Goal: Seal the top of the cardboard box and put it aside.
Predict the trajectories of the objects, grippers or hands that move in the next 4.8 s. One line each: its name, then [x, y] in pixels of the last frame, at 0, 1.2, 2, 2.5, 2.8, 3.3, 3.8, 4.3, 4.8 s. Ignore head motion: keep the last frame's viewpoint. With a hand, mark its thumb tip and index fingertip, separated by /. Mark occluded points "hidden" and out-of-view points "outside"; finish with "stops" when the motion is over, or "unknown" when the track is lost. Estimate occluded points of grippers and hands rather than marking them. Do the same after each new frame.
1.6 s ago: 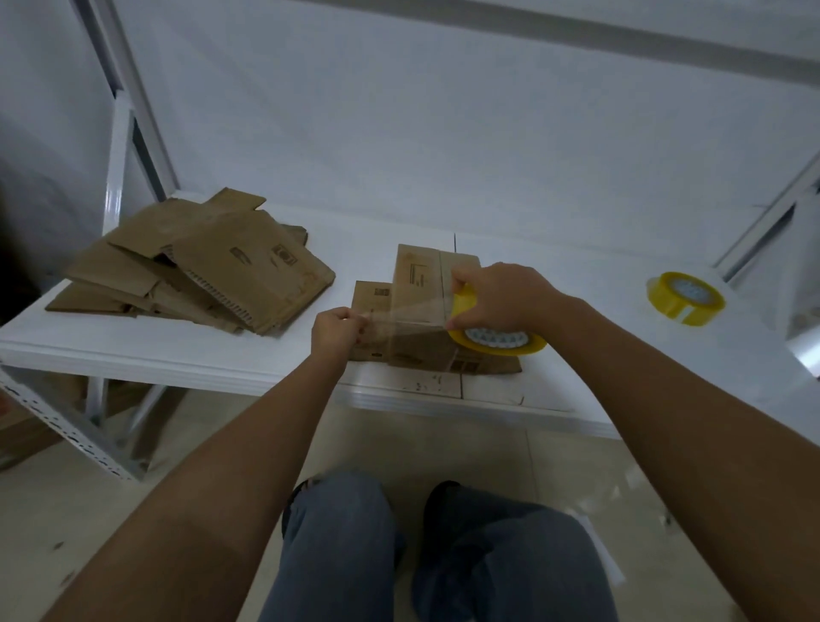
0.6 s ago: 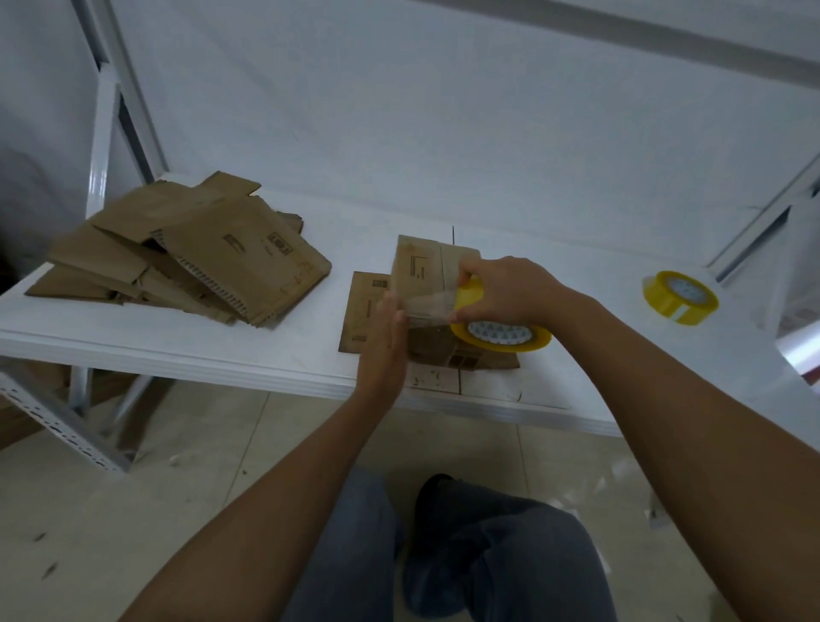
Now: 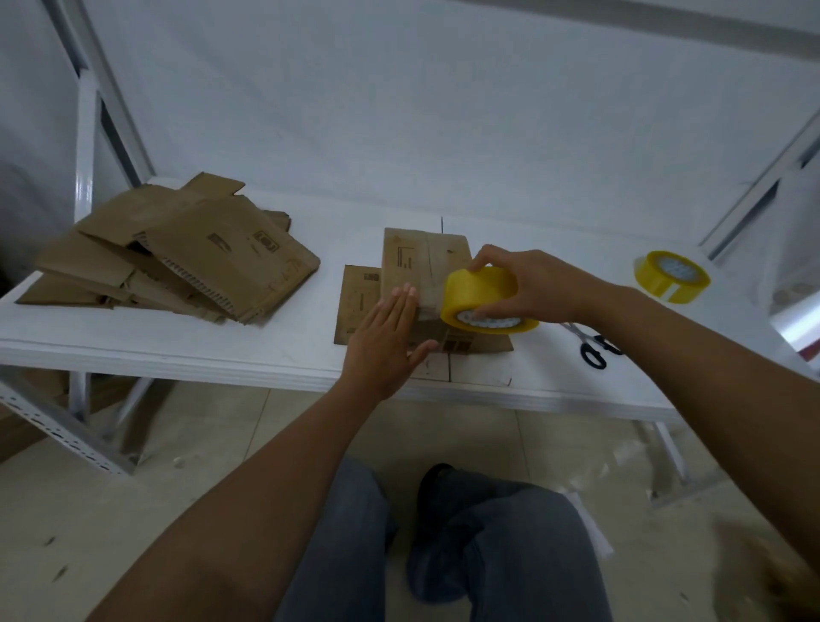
small cardboard box with black SF logo: [423, 285] [442, 274] [448, 266] [420, 270] [424, 270] [434, 263] [436, 262] [446, 259] [447, 260]
yellow tape roll: [487, 303] [515, 328] [459, 345] [410, 352] [418, 335] [419, 321] [423, 328] [419, 319] [425, 329]
left hand: [435, 340]/[410, 289] [447, 298]/[438, 272] [434, 289]/[419, 259] [396, 305]/[390, 272] [400, 289]/[397, 263] [405, 281]/[402, 253] [404, 273]/[406, 248] [412, 261]/[414, 243] [418, 284]/[411, 267]
right hand: [471, 312]/[467, 268] [478, 320]/[479, 297] [452, 310]/[442, 300] [405, 313]/[403, 302] [412, 303]/[417, 286] [412, 290]/[421, 282] [425, 298]/[419, 297] [419, 284]/[410, 303] [432, 303]/[427, 294]

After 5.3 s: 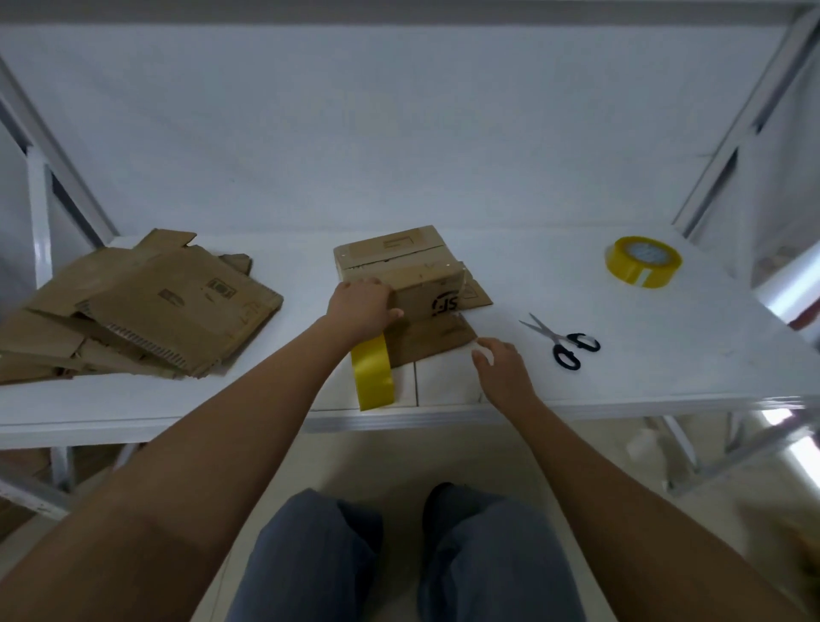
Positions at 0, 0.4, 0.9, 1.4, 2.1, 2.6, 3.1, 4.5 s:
yellow tape roll: [373, 371] [373, 371] [373, 371] [373, 371] [369, 365] [364, 364] [353, 373] [341, 389]
black-handled scissors: [560, 340] [562, 339] [560, 356] [477, 351] [412, 319] [395, 315] [392, 317] [379, 341]
left hand: [405, 307]/[392, 290] [493, 363]/[489, 327] [486, 358]/[478, 337] [420, 315]/[422, 295] [356, 323]/[356, 336] [352, 328]/[358, 326] [341, 334]/[351, 334] [332, 341]/[342, 347]
right hand: [478, 351]/[480, 341] [561, 351]/[564, 337] [562, 363]/[575, 351] [486, 376]/[485, 356] [406, 323]/[415, 329] [388, 317]/[392, 323] [387, 320]/[386, 324] [371, 341]/[385, 352]

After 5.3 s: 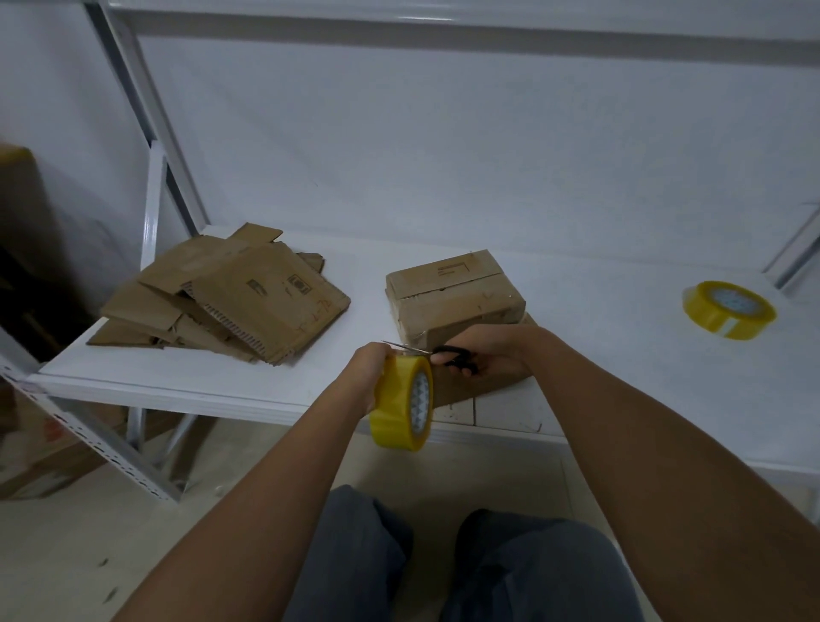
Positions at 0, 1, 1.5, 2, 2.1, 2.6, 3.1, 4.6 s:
yellow tape roll: [402, 401] [397, 403] [510, 393] [522, 392] [520, 403] [472, 427] [452, 418] [576, 386]
black-handled scissors: [436, 355] [450, 393] [590, 399] [626, 385] stops
left hand: [395, 355]/[400, 360] [387, 360]/[403, 347] [511, 363]/[517, 348] [517, 363]/[522, 349] [518, 371]/[524, 354] [473, 414]/[468, 348] [461, 401]/[433, 342] [472, 403]/[472, 379]
right hand: [431, 361]/[437, 368] [449, 402]/[455, 372] [589, 403]/[617, 397] [567, 358]/[563, 350] [537, 355]/[532, 342] [491, 370]/[488, 378] [479, 360]/[492, 364] [566, 406]/[551, 368]

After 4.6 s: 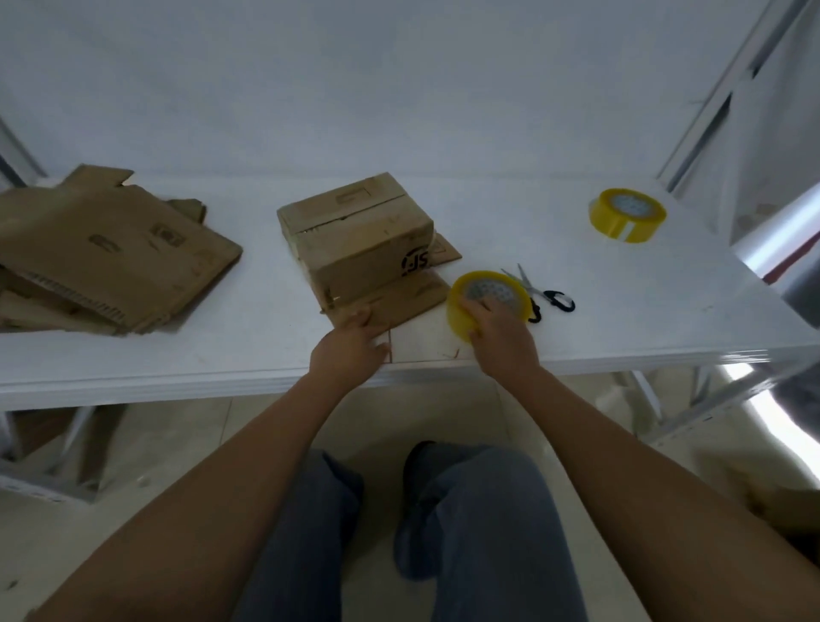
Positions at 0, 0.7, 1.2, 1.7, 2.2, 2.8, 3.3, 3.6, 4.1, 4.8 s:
small cardboard box with black SF logo: [361, 246] [348, 253] [345, 253] [309, 283] [306, 285] [306, 279] [300, 279] [309, 277] stops
left hand: [386, 339]/[385, 316] [283, 292]/[292, 273] [317, 291]/[313, 238] [303, 315]/[315, 293] [301, 317]/[309, 280] [307, 323]/[309, 283] [270, 310]/[278, 277] [307, 302]/[299, 265] [268, 282]/[260, 252] [245, 314]/[259, 282]
right hand: [480, 327]/[463, 291] [333, 245]/[333, 223] [333, 249]/[330, 234] [336, 265]/[337, 243] [326, 321]/[322, 279] [312, 345]/[322, 283] [316, 335]/[325, 282] [339, 277]/[341, 268] [345, 274]/[333, 266] [344, 273]/[332, 267]

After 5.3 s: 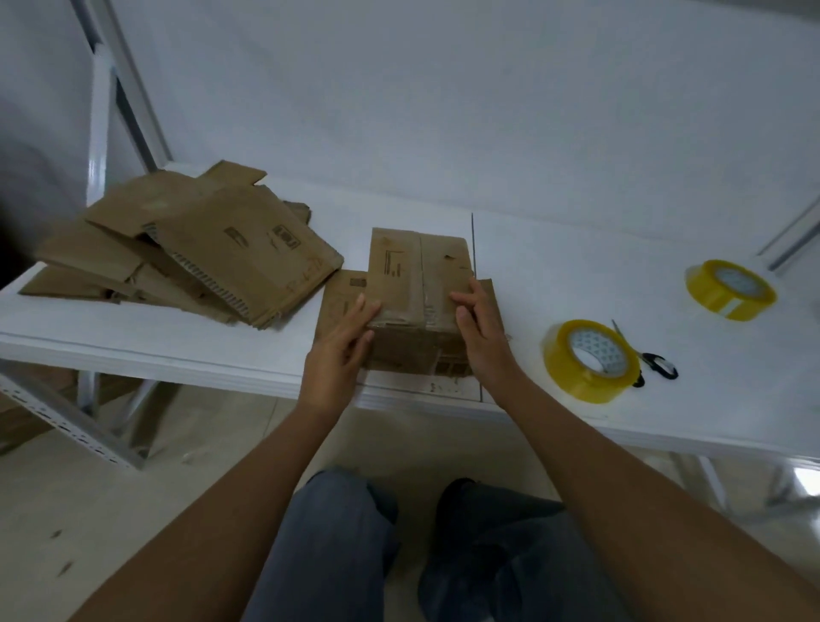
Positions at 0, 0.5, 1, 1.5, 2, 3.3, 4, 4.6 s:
small cardboard box with black SF logo: [416, 298] [450, 278] [429, 281] [390, 276] [371, 282] [400, 296] outside outside
left hand: [369, 329]/[378, 297] [394, 304]/[396, 281] [358, 289]/[368, 264] [327, 347]/[331, 325] [332, 278]/[330, 235] [386, 351]/[344, 292] [813, 423]/[781, 356] outside/[801, 330]
right hand: [457, 307]/[451, 291] [534, 277]/[523, 272] [422, 317]/[407, 262] [404, 332]/[426, 267] [374, 299]/[384, 267] [479, 320]/[474, 279] outside outside

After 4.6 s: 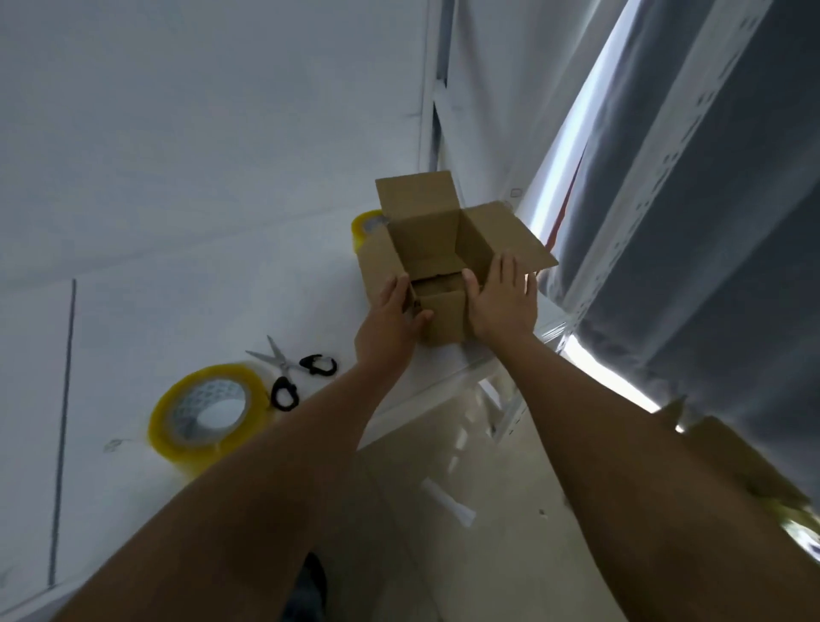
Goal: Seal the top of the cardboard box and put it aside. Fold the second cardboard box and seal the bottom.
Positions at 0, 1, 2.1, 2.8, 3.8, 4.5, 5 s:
left hand: [430, 304]/[403, 270] outside outside outside unknown
right hand: [467, 271]/[498, 252] outside outside outside outside outside outside

